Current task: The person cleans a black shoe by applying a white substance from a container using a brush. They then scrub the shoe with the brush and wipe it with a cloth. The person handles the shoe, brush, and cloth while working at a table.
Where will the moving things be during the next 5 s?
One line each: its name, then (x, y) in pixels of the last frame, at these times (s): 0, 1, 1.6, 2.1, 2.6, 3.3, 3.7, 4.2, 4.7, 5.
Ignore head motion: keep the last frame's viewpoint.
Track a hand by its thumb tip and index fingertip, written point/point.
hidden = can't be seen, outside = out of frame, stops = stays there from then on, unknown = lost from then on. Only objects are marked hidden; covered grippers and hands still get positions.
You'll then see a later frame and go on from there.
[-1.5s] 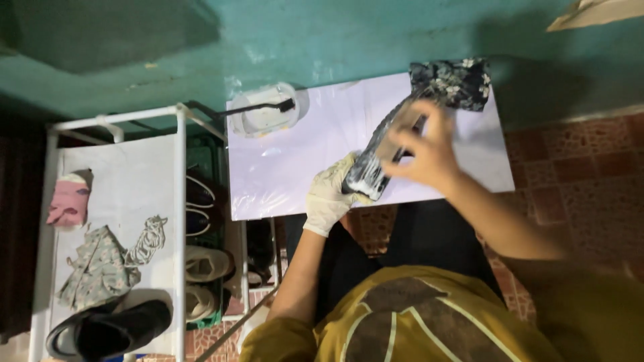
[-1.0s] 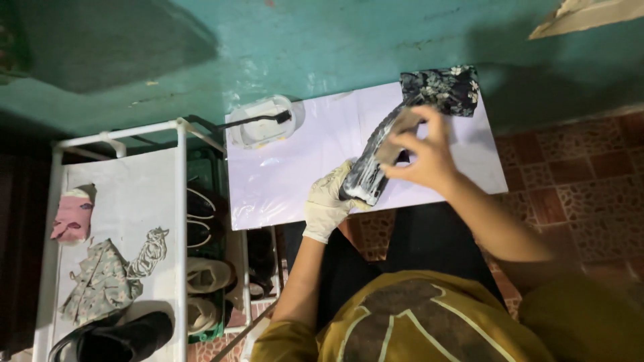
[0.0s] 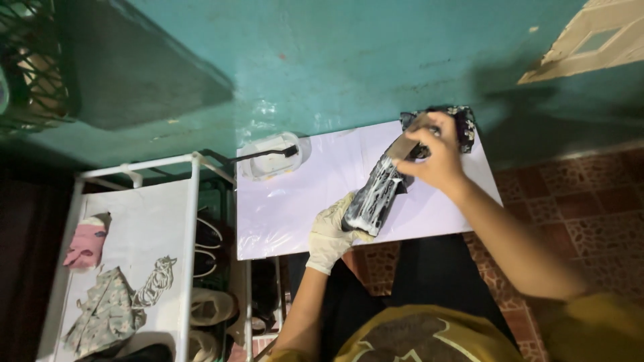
wooden scrub brush: (411, 139) (426, 133) (412, 152) (417, 141) (408, 144) (409, 142) (424, 133) (423, 133) (415, 146) (413, 159)
right hand: (397, 160)/(410, 136) (409, 151)/(427, 131) (399, 174)/(414, 150) (399, 162)/(417, 140) (399, 160)/(414, 137) (398, 162)/(414, 137) (409, 151)/(424, 130) (411, 146)/(428, 129) (402, 168)/(418, 145) (400, 183)/(413, 158)

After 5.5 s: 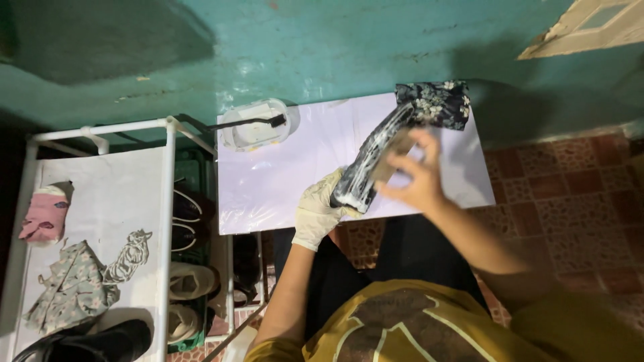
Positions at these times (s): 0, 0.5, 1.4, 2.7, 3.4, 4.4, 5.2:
wooden scrub brush: (394, 156) (410, 130) (392, 130) (400, 121) (404, 112) (415, 96) (403, 113)
right hand: (378, 180)/(391, 155) (393, 156)/(407, 131) (383, 147)/(398, 123) (389, 139)/(407, 115) (389, 138)/(405, 113) (397, 116)/(413, 95) (392, 126)/(411, 105)

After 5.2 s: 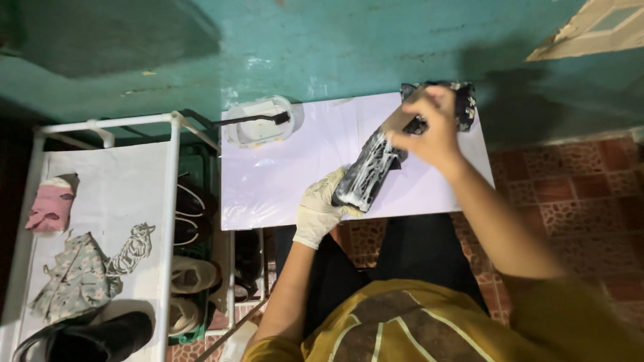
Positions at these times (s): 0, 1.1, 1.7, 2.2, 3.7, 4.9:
black shoe with white foam: (375, 162) (378, 157) (374, 158) (377, 155) (377, 144) (376, 154)
wooden scrub brush: (406, 113) (420, 107) (406, 126) (419, 120) (358, 175) (373, 194)
right hand: (395, 125)/(414, 104) (406, 123)/(424, 99) (393, 144)/(414, 119) (402, 146)/(418, 122) (349, 196)/(358, 172) (362, 211)/(366, 186)

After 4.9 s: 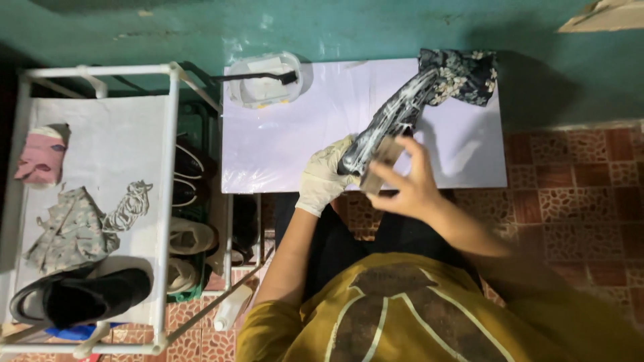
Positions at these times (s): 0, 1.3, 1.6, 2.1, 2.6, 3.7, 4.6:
black shoe with white foam: (387, 124) (396, 110) (396, 109) (389, 123) (390, 122) (382, 124) (390, 126)
wooden scrub brush: (381, 165) (365, 143) (367, 143) (403, 144) (372, 172) (407, 112) (454, 59)
right hand: (369, 183)/(375, 156) (351, 163)/(358, 134) (352, 170)/(358, 140) (379, 173)/(388, 148) (361, 189)/(365, 163) (383, 137)/(398, 116) (431, 66)/(451, 53)

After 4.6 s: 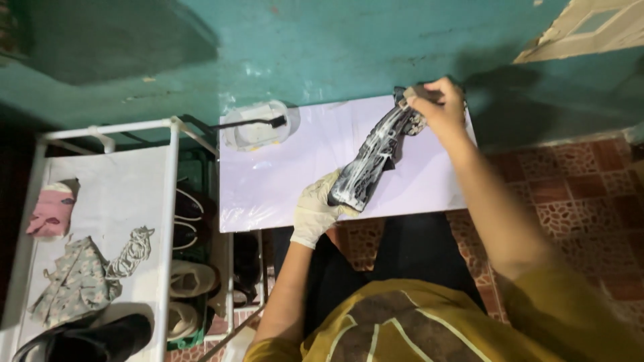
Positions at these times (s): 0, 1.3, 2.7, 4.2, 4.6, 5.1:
black shoe with white foam: (374, 158) (371, 160) (372, 158) (375, 153) stops
wooden scrub brush: (425, 96) (405, 134) (387, 173) (349, 196) (345, 177) (342, 181)
left hand: (356, 214)/(341, 170) (358, 213)/(343, 171) (359, 215)/(344, 171) (357, 207)/(345, 172) (354, 207)/(346, 172) (349, 201)/(344, 186)
right hand: (405, 103)/(421, 90) (390, 157)/(410, 134) (364, 201)/(372, 178) (337, 216)/(340, 192) (332, 203)/(331, 176) (333, 203)/(335, 179)

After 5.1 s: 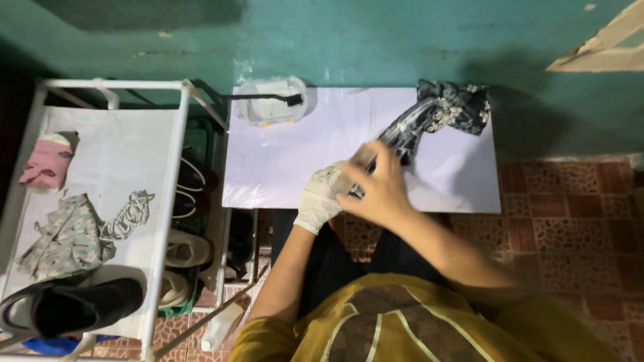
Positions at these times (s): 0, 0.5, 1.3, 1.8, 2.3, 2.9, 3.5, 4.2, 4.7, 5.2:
black shoe with white foam: (393, 141) (392, 136) (387, 151) stops
wooden scrub brush: (354, 169) (381, 166) (437, 105) (438, 105) (432, 108) (430, 97) (438, 119) (428, 136) (424, 139) (422, 146)
left hand: (356, 190)/(353, 174) (365, 193)/(357, 162) (366, 205)/(357, 162) stops
right hand: (342, 190)/(348, 166) (363, 188)/(369, 162) (424, 117)/(448, 90) (424, 113)/(445, 89) (419, 117)/(441, 91) (419, 110)/(435, 84) (415, 139)/(445, 109) (418, 142)/(441, 124) (410, 148)/(439, 124) (399, 160)/(434, 130)

